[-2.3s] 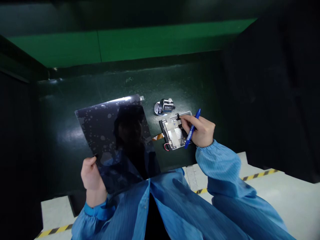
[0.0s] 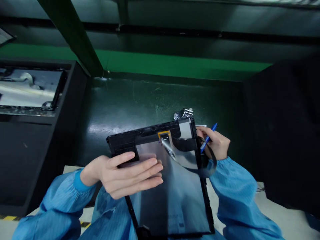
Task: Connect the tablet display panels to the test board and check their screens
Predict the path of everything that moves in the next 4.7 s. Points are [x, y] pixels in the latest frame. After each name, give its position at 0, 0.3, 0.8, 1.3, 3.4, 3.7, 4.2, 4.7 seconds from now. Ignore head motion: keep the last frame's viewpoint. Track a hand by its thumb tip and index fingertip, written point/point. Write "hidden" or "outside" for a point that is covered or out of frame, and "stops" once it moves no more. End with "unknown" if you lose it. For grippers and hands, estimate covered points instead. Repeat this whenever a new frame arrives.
black tablet display panel: [162, 180] [163, 180] [147, 166] [141, 148] hidden [138, 129] [132, 143] [131, 141]
left hand: [145, 173]/[166, 189] [145, 172]/[159, 183] [132, 151]/[145, 155] [122, 141]/[140, 137] unknown

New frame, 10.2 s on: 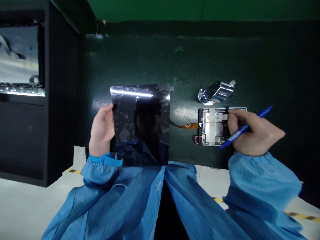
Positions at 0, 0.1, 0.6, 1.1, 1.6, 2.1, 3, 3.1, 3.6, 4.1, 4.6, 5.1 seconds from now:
black tablet display panel: [141, 125] [141, 125] [141, 125] [141, 126] [141, 126] [143, 125] [159, 71] [159, 68] [159, 70] [158, 73] [160, 72] [161, 65]
blue marker pen: [246, 127] [246, 127] [246, 127] [246, 127] [245, 127] [221, 151] [238, 107] [237, 108] [234, 107] [228, 112] [232, 117] [231, 120]
left hand: [113, 103]/[124, 96] [113, 103]/[124, 96] [113, 103]/[122, 94] [113, 103]/[122, 96] [113, 103]/[122, 96] [109, 94]/[116, 93] [113, 47]/[126, 40] [111, 48]/[123, 40] [115, 50]/[126, 43] [112, 59]/[126, 47] [109, 59]/[125, 51] [103, 63]/[130, 57]
right hand: [228, 115]/[230, 109] [228, 115]/[229, 109] [229, 115]/[228, 109] [229, 115]/[228, 109] [229, 115]/[228, 109] [208, 129]/[205, 117] [207, 68]/[187, 71] [206, 70]/[187, 72] [199, 76]/[183, 81] [196, 84]/[184, 92] [199, 87]/[191, 100] [202, 87]/[186, 96]

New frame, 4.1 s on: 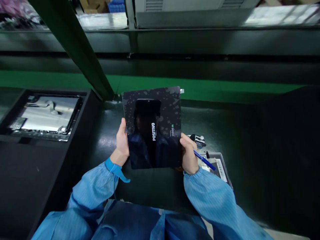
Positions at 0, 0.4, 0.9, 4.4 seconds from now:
black tablet display panel: [153, 128] [154, 129] [155, 125] [161, 131]
blue marker pen: [203, 160] [206, 164] [205, 167] [195, 171]
left hand: [123, 118]/[133, 112] [121, 119]/[132, 114] [117, 120]/[134, 117] [114, 123]/[140, 119]
right hand: [178, 137]/[172, 142] [180, 140]/[177, 148] [182, 141]/[173, 145] [182, 152]/[176, 144]

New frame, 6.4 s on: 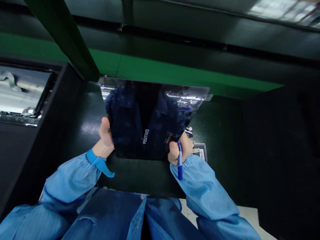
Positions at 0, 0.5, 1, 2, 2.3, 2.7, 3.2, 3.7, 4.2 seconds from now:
blue marker pen: [179, 160] [180, 160] [182, 153] stops
left hand: [95, 107]/[130, 105] [99, 107]/[128, 105] [111, 106]/[129, 100] [113, 107]/[127, 97] [113, 106]/[129, 99] [113, 107]/[126, 98] stops
right hand: [170, 141]/[166, 133] [170, 141]/[166, 133] [172, 132]/[165, 123] [173, 130]/[163, 122] stops

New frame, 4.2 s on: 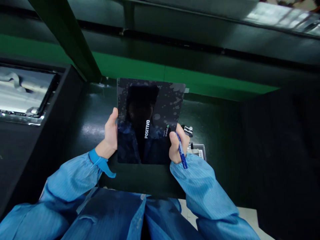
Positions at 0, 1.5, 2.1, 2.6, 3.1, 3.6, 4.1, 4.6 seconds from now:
blue marker pen: [181, 151] [181, 150] [181, 158] [180, 164] [184, 154] [184, 151] stops
left hand: [113, 108]/[127, 100] [114, 108]/[128, 100] [109, 110]/[130, 105] [92, 126]/[106, 109] [117, 110]/[135, 103] [118, 109]/[129, 101] [118, 107]/[128, 100] [118, 108]/[125, 99]
right hand: [173, 130]/[163, 122] [172, 130]/[163, 122] [171, 139]/[165, 131] [170, 146]/[166, 138] [175, 135]/[166, 126] [175, 129]/[164, 122] stops

